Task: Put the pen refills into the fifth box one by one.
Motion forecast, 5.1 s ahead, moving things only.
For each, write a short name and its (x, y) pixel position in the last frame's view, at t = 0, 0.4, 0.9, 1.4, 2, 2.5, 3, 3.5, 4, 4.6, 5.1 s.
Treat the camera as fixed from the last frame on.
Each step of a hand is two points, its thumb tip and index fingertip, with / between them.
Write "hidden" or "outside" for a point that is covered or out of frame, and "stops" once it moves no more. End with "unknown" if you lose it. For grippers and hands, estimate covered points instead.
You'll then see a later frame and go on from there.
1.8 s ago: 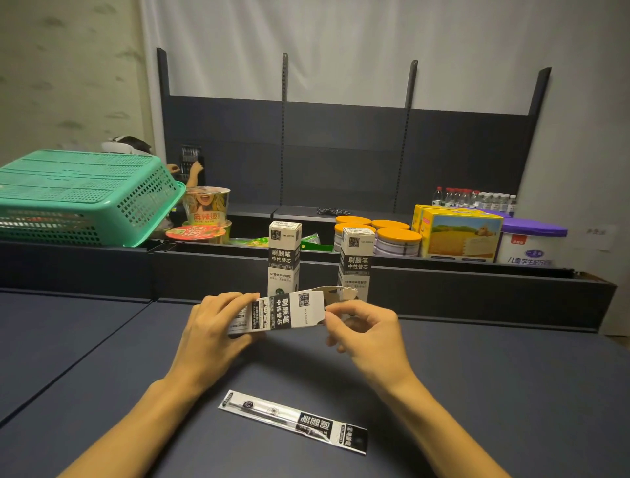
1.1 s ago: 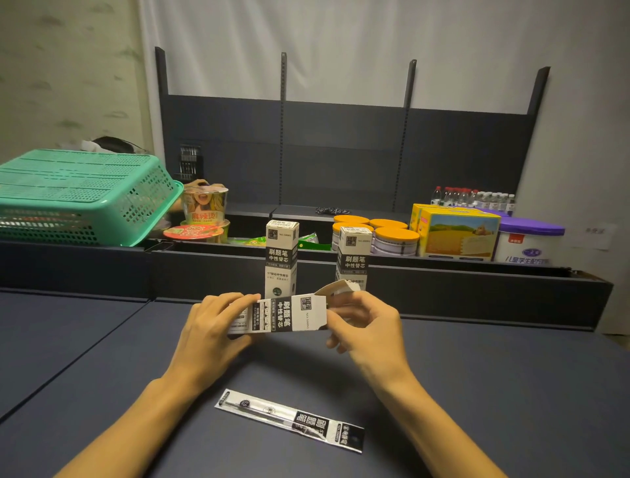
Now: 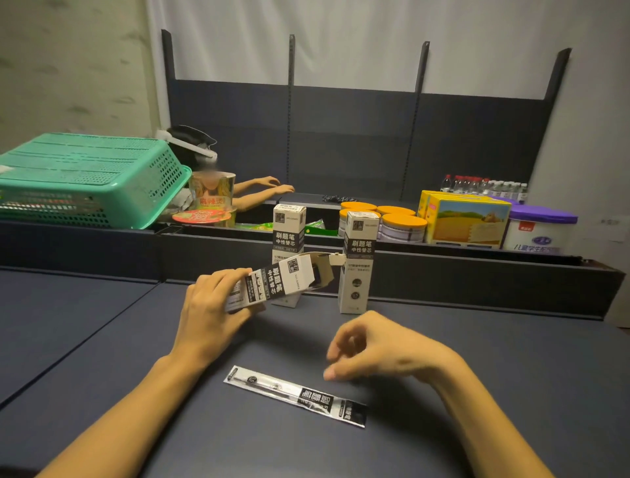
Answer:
open black-and-white refill box: (273, 282) (271, 280) (268, 276) (265, 273) (264, 278) (266, 280) (272, 285) (271, 287) (270, 284) (267, 282) (251, 259)
pen refill in sleeve: (296, 396) (292, 392) (288, 384) (355, 279) (375, 250) (337, 258) (329, 273) (323, 276) hidden hidden hidden
left hand: (260, 305)/(248, 271) (262, 305)/(250, 270) (260, 303)/(246, 268) (260, 303)/(244, 268) (259, 304)/(245, 267) (258, 306)/(248, 269) (260, 310)/(254, 273) (261, 311)/(254, 273) (259, 312)/(253, 272) (260, 308)/(253, 272) (269, 293)/(251, 255)
right hand: (321, 375)/(329, 365) (325, 409)/(332, 401) (318, 401)/(329, 390) (386, 252)/(384, 257) (406, 243)/(402, 242) (367, 265)/(370, 257) (356, 271)/(358, 267) (343, 280)/(350, 276) (352, 276)/(350, 267) (337, 289)/(335, 285) (362, 289)/(369, 272)

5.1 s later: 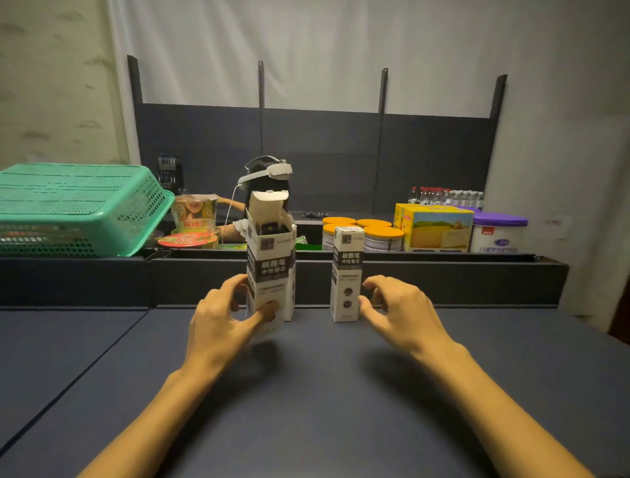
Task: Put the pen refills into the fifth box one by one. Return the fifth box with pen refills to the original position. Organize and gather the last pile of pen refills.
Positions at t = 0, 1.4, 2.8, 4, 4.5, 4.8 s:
open black-and-white refill box: (268, 276) (444, 278) stops
left hand: (274, 308)/(251, 274) (456, 292)/(433, 272) (103, 424)/(89, 412) outside outside outside
right hand: (357, 297)/(361, 281) (517, 314)/(510, 301) (214, 384)/(221, 356) outside outside outside

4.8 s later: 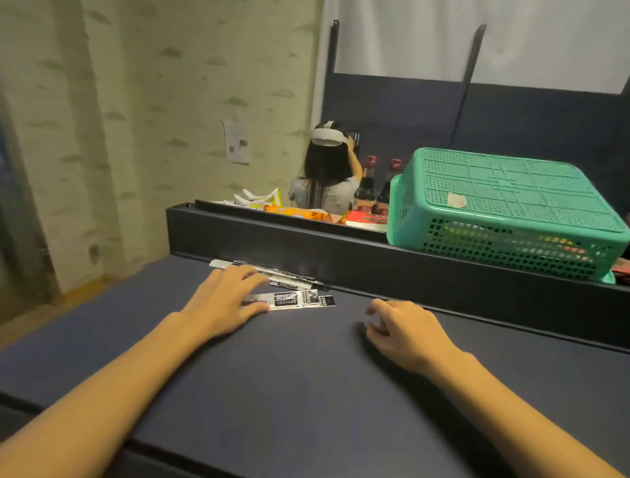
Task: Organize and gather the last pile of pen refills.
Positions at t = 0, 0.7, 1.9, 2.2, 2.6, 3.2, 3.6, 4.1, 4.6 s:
bunch of sleeved pen refills: (274, 298) (280, 284) (263, 311) (269, 308) (269, 309) (333, 301) (418, 331) outside outside
left hand: (270, 305)/(265, 285) (283, 291)/(277, 267) (275, 309)/(280, 303) (282, 310)/(287, 300) (281, 311)/(289, 301) (368, 304)/(362, 291) (474, 359)/(456, 317) outside outside
right hand: (364, 319)/(364, 304) (376, 308)/(381, 300) (427, 348)/(430, 343) (460, 357)/(460, 351) (459, 354)/(458, 349) (516, 360)/(516, 349) outside outside outside

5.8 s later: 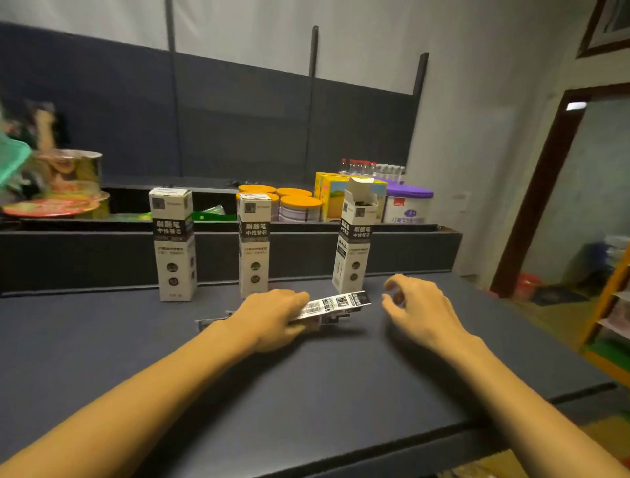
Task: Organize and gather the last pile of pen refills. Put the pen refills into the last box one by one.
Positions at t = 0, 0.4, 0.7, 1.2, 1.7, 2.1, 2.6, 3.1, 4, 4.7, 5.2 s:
open black-and-white refill box: (353, 246) (353, 246) (353, 246) (353, 246) (354, 248) (341, 248) (250, 261) (225, 266) (228, 262) (238, 271) (246, 274)
bunch of sleeved pen refills: (285, 314) (297, 340) (300, 352) stops
pen refill in sleeve: hidden hidden (296, 324) (296, 324) (296, 324) (296, 324) (296, 324) (296, 325) (318, 268) (351, 220) (302, 248)
left hand: (319, 323)/(307, 306) (347, 342)/(321, 316) (339, 311)/(315, 297) (352, 277)/(328, 262) (366, 264)/(341, 249) (349, 270)/(325, 244) (258, 295)/(234, 260) (232, 295)/(206, 262) (230, 292)/(202, 257) (244, 298)/(218, 259) (249, 301)/(225, 261)
right hand: (382, 293)/(385, 285) (382, 286)/(381, 280) (383, 268)/(382, 266) (387, 276)/(387, 274) (388, 274)/(388, 273) (389, 278)/(387, 280) (316, 279)/(313, 281) (332, 326)/(336, 319) (336, 258)/(336, 255) (374, 223)/(366, 206) (317, 252)/(318, 240)

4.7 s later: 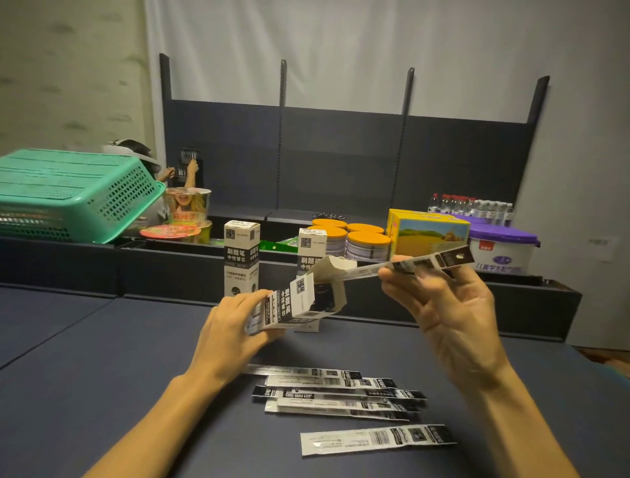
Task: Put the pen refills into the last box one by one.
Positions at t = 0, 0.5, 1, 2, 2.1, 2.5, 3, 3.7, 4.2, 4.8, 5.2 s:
open black-and-white refill box: (285, 304) (292, 308) (294, 308) (294, 308) (292, 305) (289, 304) (289, 299) (287, 297) (289, 305) (292, 308) (296, 314)
pen refill in sleeve: (402, 265) (350, 289) (344, 292) hidden hidden hidden hidden hidden hidden hidden hidden
pen refill in sleeve: (301, 372) (301, 372) (301, 372) (301, 372) (301, 372) (304, 373) (319, 348) (409, 269) (368, 282) (337, 297) hidden
right hand: (419, 271)/(411, 252) (357, 296)/(359, 283) (355, 298)/(353, 287) (345, 303)/(341, 285) (359, 298)/(358, 286) (334, 363)/(334, 351) (343, 340)/(346, 341) (441, 273)/(439, 265) (391, 288)/(385, 276) (348, 307)/(348, 291) (343, 307)/(331, 294)

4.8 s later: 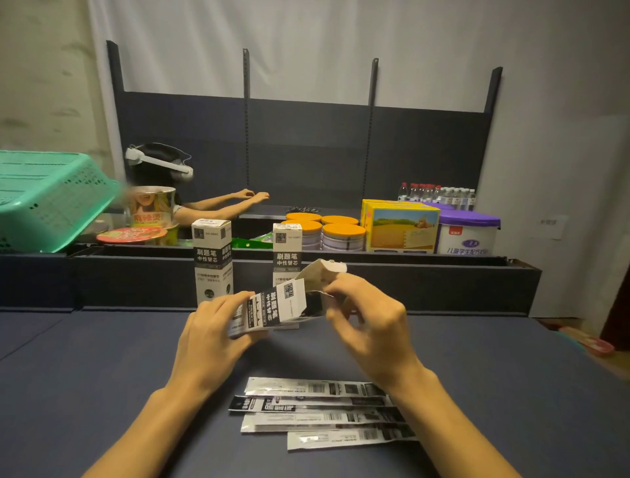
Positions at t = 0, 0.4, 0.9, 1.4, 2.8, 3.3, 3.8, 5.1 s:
pen refill in sleeve: (314, 387) (314, 387) (314, 387) (314, 387) (339, 307) (386, 259) (355, 276) hidden
right hand: (328, 301)/(328, 286) (323, 302)/(310, 289) (326, 302)/(312, 287) (330, 306)/(317, 295) (361, 299)/(360, 287) (410, 262)/(400, 249) (366, 281)/(364, 266) (332, 302)/(319, 282)

